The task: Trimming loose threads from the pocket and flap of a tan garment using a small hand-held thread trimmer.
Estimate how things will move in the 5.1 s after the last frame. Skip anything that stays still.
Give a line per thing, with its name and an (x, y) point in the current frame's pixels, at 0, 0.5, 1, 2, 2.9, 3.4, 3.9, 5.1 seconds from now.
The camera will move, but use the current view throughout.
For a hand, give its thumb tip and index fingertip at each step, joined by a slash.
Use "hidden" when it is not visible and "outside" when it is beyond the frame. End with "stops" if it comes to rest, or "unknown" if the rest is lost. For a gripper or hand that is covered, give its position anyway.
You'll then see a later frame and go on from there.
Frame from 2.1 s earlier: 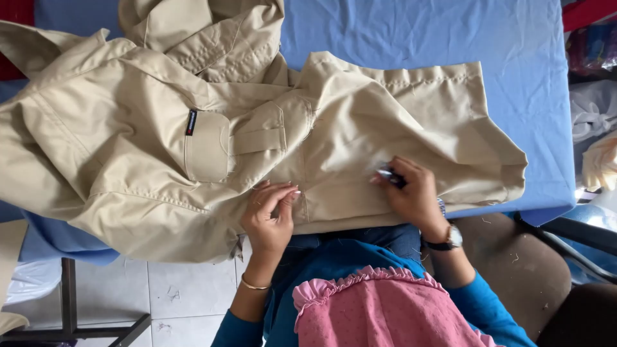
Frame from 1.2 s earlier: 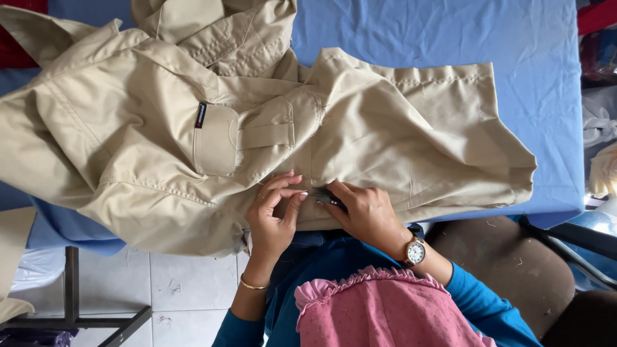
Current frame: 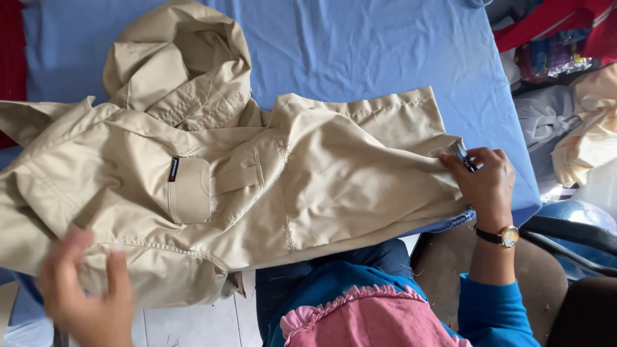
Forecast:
tan shirt with flap pocket: (231, 173) (245, 168) (239, 168) (236, 173) (231, 179) stops
thread trimmer with lanyard: (466, 159) (503, 206) (421, 132) (477, 267) (368, 180) (300, 254) (298, 190) (320, 174)
left hand: (120, 247)/(92, 240) (116, 199)/(49, 176) (58, 192)/(39, 215) (294, 224)/(264, 173) (275, 190)/(273, 197) stops
right hand: (446, 157)/(466, 156) (486, 208)/(502, 211) (406, 130)/(416, 123) (460, 279)/(482, 281) (349, 177)/(350, 180) (301, 268)/(295, 267) (297, 199)/(309, 195) (313, 180)/(326, 187)

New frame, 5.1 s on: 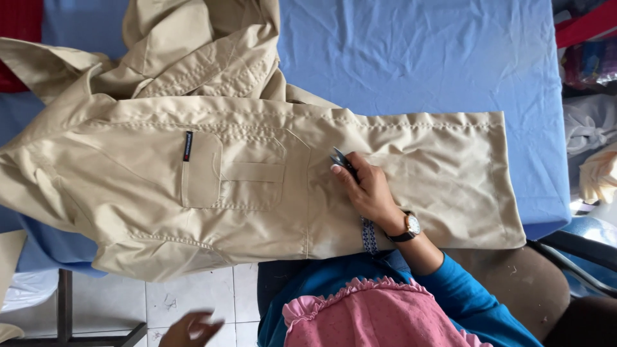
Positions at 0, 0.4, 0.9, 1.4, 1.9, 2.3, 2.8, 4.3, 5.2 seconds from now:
thread trimmer with lanyard: (345, 163) (351, 162) (353, 162) (334, 171) (320, 177) (315, 174) (315, 177) (344, 178) (322, 198)
right hand: (337, 168)/(350, 177) (344, 167)/(347, 175) (346, 164)/(350, 174) (326, 177)/(337, 175) (317, 184)/(332, 183) (316, 181)/(330, 184) (318, 185)/(331, 188) (331, 181)/(332, 175) (323, 205)/(329, 197)

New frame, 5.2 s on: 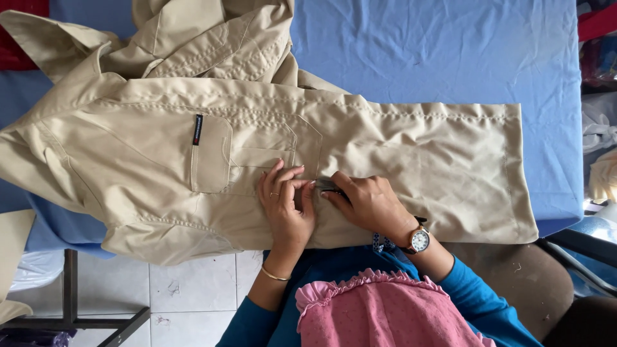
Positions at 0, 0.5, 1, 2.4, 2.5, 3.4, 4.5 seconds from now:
tan shirt with flap pocket: (259, 144) (259, 144) (259, 144) (259, 144) (259, 144) (254, 147) (251, 155)
thread trimmer with lanyard: (330, 186) (334, 183) (358, 169) (360, 173) (359, 172) (301, 137) (289, 156)
left hand: (315, 181)/(307, 186) (305, 197)/(306, 204) (239, 212)/(229, 195) (85, 271)/(103, 278) (108, 288)/(90, 304) (214, 167)/(204, 156) (191, 196)/(189, 199)
right hand: (330, 194)/(337, 185) (330, 190)/(341, 186) (353, 176)/(358, 181) (353, 178)/(355, 181) (351, 177)/(354, 181) (296, 142)/(299, 148) (276, 162)/(281, 155)

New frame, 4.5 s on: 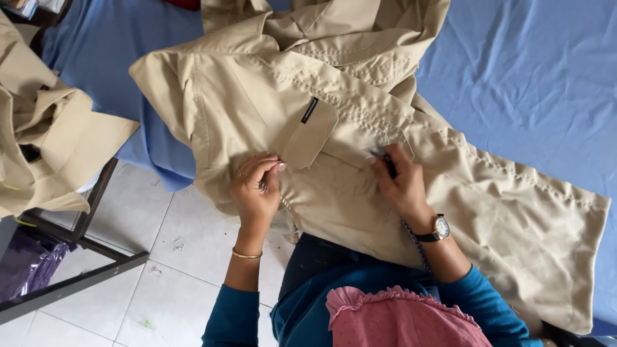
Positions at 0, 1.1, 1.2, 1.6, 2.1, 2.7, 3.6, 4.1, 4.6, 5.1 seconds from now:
thread trimmer with lanyard: (385, 160) (292, 167) (291, 168) (292, 166) (295, 166) (277, 194) (267, 195) (276, 192) (276, 189) (326, 183)
left hand: (281, 162)/(279, 164) (280, 170)/(277, 174) (280, 171)/(277, 175) (281, 173)/(278, 176) (260, 186)/(262, 188) (255, 186)/(257, 187) (260, 177)/(259, 175) (257, 173)/(260, 174) (241, 178)/(248, 184) (241, 274)/(225, 264)
right hand: (371, 161)/(375, 157) (293, 174)/(304, 173) (293, 175)/(304, 174) (292, 172)/(304, 171) (293, 175)/(305, 174) (281, 201)/(290, 197) (273, 194)/(281, 193) (280, 190)/(285, 192) (279, 193)/(288, 186) (319, 191)/(321, 183)

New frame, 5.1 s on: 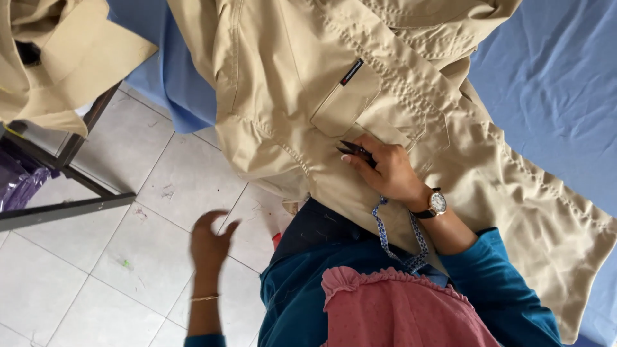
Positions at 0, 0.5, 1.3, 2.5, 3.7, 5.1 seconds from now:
tan shirt with flap pocket: (390, 118) (390, 118) (390, 118) (390, 118) (384, 111) (385, 106)
thread trimmer with lanyard: (357, 151) (363, 150) (436, 113) (416, 117) stops
left hand: (240, 229)/(226, 216) (307, 194)/(309, 192) (274, 198)/(269, 194) (335, 123)/(343, 133) (330, 95)/(316, 114) (331, 84)/(325, 93)
right hand: (347, 158)/(351, 149) (352, 156)/(357, 148) (442, 99)/(426, 114) (418, 108)/(409, 120) stops

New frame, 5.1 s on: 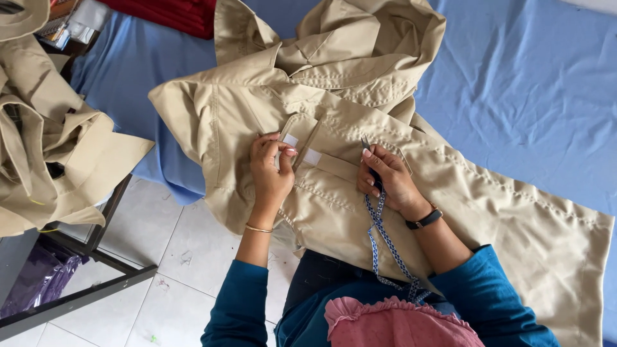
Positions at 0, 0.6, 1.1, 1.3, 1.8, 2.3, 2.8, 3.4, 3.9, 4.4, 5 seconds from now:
thread trimmer with lanyard: (369, 156) (345, 159) (316, 155) (315, 155) (354, 150) (356, 147) (357, 147) (330, 161) (286, 168) (288, 170) (294, 162)
left hand: (293, 146)/(290, 154) (303, 149)/(298, 148) (304, 148)/(300, 149) (304, 149)/(300, 150) (260, 194)/(266, 192) (271, 204)/(257, 188) (248, 170)/(253, 171) (267, 161)/(267, 159) (268, 162)/(269, 164) (275, 166)/(276, 169) (263, 173)/(267, 171)
right hand: (368, 149)/(362, 161) (336, 166)/(343, 164) (316, 165)/(328, 166) (316, 162)/(328, 166) (352, 156)/(351, 164) (354, 149)/(356, 161) (355, 147)/(352, 158) (324, 169)/(329, 168) (287, 175)/(299, 176) (291, 178)/(302, 180) (294, 168)/(298, 165)

